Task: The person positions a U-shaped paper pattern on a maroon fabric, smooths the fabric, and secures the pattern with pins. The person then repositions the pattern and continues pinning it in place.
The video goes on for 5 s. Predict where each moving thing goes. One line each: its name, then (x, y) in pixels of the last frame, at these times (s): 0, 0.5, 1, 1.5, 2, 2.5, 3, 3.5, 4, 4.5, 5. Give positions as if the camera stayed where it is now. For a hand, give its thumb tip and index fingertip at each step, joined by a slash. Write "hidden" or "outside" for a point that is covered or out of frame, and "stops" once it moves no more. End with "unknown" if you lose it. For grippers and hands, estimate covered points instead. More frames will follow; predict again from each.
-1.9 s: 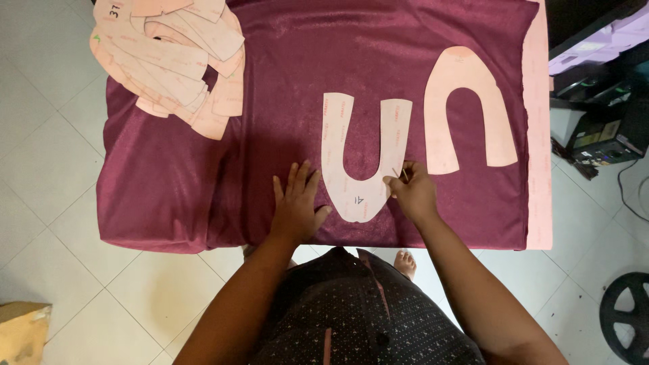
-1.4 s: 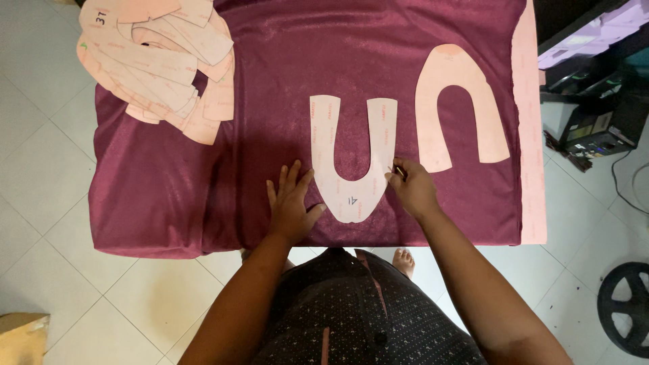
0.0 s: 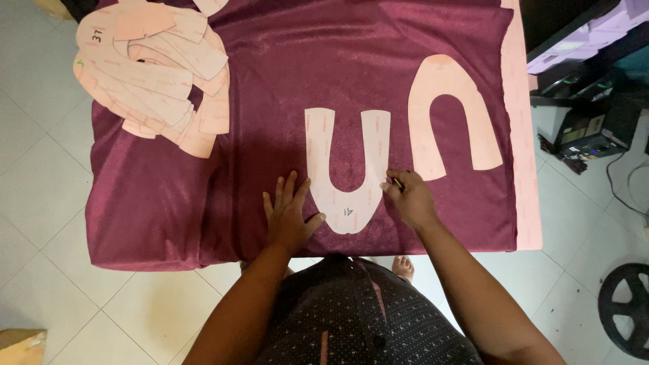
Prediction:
pale U-shaped paper pattern marked 41: (348, 203) (343, 203) (343, 203) (343, 203) (343, 203) (343, 203) (343, 203) (343, 203) (343, 203) (340, 204) (448, 206)
peach U-shaped paper pattern: (444, 83) (441, 82) (433, 89) (428, 94) stops
thin gold pin-like tool: (396, 182) (492, 157) (485, 165) (478, 169) (475, 170) (473, 171) (472, 171) (471, 171) (479, 187) (488, 203) (498, 221)
left hand: (323, 219)/(307, 181) (321, 217)/(310, 183) (317, 217)/(308, 183) (317, 218)/(307, 184) (317, 218)/(307, 184) (317, 218)/(307, 184) (316, 219)/(307, 185) (317, 219)/(307, 185) (318, 219)/(308, 185) (318, 218)/(305, 179) (311, 215)/(300, 180)
right hand: (380, 183)/(387, 170) (466, 159)/(494, 144) (465, 164)/(473, 159) (461, 165)/(473, 152) (459, 166)/(472, 152) (458, 168)/(471, 153) (458, 169)/(470, 154) (455, 167)/(469, 150) (432, 178)/(429, 176) (357, 208)/(360, 208) (474, 211)/(475, 202)

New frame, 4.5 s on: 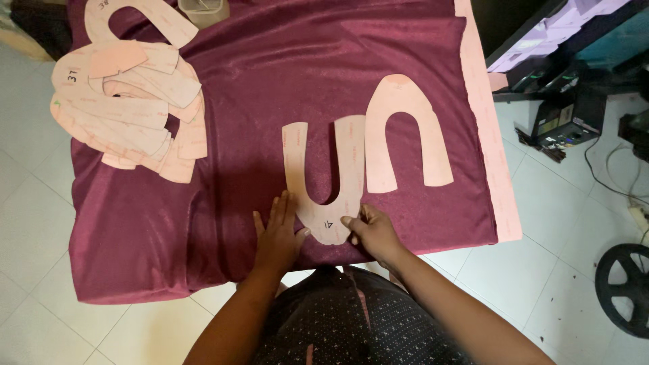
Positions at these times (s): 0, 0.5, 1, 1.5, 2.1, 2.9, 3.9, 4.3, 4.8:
pale U-shaped paper pattern marked 41: (327, 215) (432, 206) (437, 209) (434, 208) (432, 208) (433, 208) (432, 210) (431, 219) (431, 222)
thin gold pin-like tool: (473, 200) (483, 216) (483, 209) (480, 209) (477, 209) (479, 206) (479, 212) (478, 227) (482, 231)
left hand: (309, 231)/(292, 193) (302, 228)/(288, 195) (299, 228)/(286, 194) (298, 230)/(284, 197) (297, 230)/(283, 196) (299, 230)/(285, 196) (297, 231)/(282, 199) (297, 250)/(273, 213) (295, 253)/(270, 218)
right hand: (345, 217)/(349, 217) (459, 209)/(460, 200) (463, 203)/(465, 198) (458, 204)/(469, 199) (456, 203)/(468, 197) (456, 202)/(468, 199) (456, 206)/(467, 205) (456, 219)/(466, 218) (456, 223)/(465, 221)

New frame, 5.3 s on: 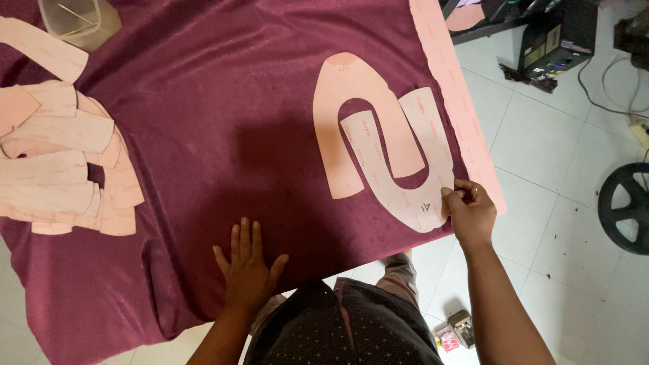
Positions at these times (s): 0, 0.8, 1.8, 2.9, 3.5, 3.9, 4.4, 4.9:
pale U-shaped paper pattern marked 41: (416, 200) (417, 194) (443, 184) (310, 220) stops
thin gold pin-like tool: (474, 193) (475, 182) (506, 166) (363, 183) (369, 182) (363, 192) (366, 194) (366, 196)
left hand: (287, 255)/(253, 224) (290, 248)/(257, 215) (304, 237)/(271, 204) (288, 224)/(275, 194) (293, 224)/(269, 189) (291, 223)/(268, 191) (281, 219)/(271, 188) (281, 219)/(272, 189)
right hand: (446, 191)/(454, 185) (449, 179)/(457, 179) (487, 169)/(493, 171) (341, 198)/(348, 192) (350, 184)/(349, 175) (342, 202)/(350, 175) (346, 201)/(345, 179) (347, 201)/(343, 181)

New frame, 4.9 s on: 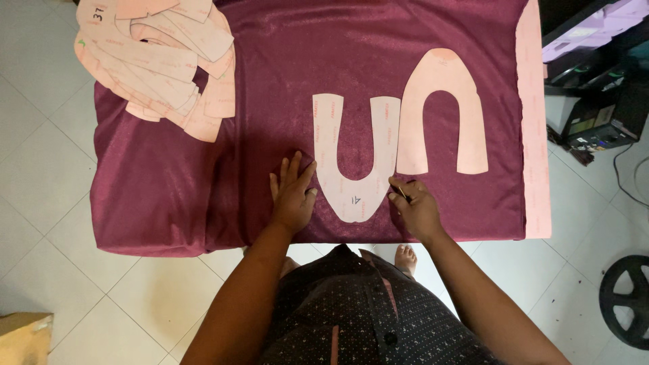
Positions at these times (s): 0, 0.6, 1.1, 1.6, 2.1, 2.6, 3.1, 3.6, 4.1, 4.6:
thin gold pin-like tool: (403, 193) (400, 193) (398, 192) (397, 193) (397, 192) (395, 193) (395, 193) (399, 189) (339, 171) (334, 162)
left hand: (316, 189)/(318, 160) (317, 191)/(317, 159) (317, 189)/(317, 158) (317, 190)/(315, 157) (318, 190)/(317, 157) (327, 199)/(315, 158) (327, 201)/(314, 161) (345, 204)/(338, 179) (361, 216)/(354, 200) (365, 217)/(360, 201)
right hand: (385, 192)/(385, 173) (384, 192)/(384, 171) (386, 192)/(382, 171) (384, 194)/(382, 171) (384, 194)/(382, 171) (383, 195)/(382, 171) (382, 195)/(382, 170) (388, 189)/(388, 173) (342, 173)/(339, 171) (335, 160)/(332, 157)

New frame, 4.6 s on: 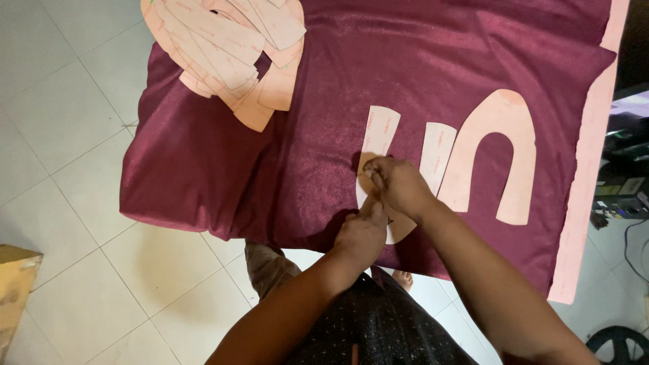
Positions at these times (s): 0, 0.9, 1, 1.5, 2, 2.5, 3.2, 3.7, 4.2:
thin gold pin-like tool: (364, 172) (373, 140) (377, 131) (381, 114) (388, 122) (387, 121) (403, 125) (403, 126) (395, 152)
left hand: (377, 232)/(375, 214) (375, 200)/(379, 177) (376, 194)/(379, 167) (366, 188)/(376, 154) (364, 192)/(374, 152) (365, 189)/(374, 150) (365, 185)/(375, 150) (363, 183)/(376, 147) (361, 195)/(376, 146)
right hand: (366, 172)/(363, 167) (374, 133)/(376, 130) (375, 128)/(377, 125) (379, 110)/(380, 107) (388, 123)/(390, 117) (385, 119)/(389, 117) (406, 123)/(410, 120) (405, 125)/(407, 123) (393, 156)/(398, 154)

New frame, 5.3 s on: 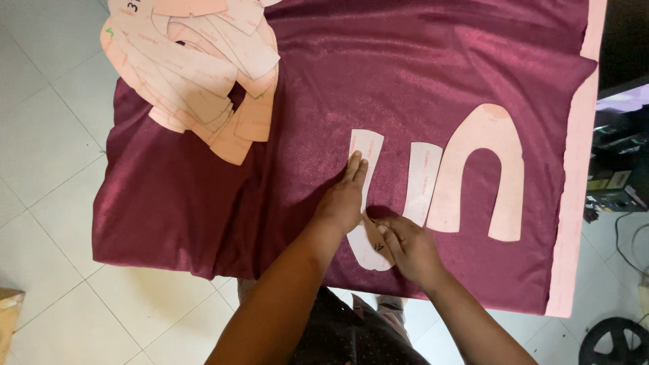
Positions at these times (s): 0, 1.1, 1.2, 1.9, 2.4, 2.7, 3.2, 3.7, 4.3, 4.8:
thin gold pin-like tool: (374, 223) (394, 226) (399, 224) (408, 194) (407, 201) (391, 228) (377, 173) (386, 162) (398, 150) (388, 144)
right hand: (385, 229)/(382, 223) (398, 233)/(396, 226) (402, 232)/(400, 225) (414, 202)/(414, 196) (415, 211)/(413, 205) (395, 236)/(395, 229) (377, 178)/(377, 172) (376, 198)/(376, 193) (411, 152)/(403, 149) (391, 149)/(389, 143)

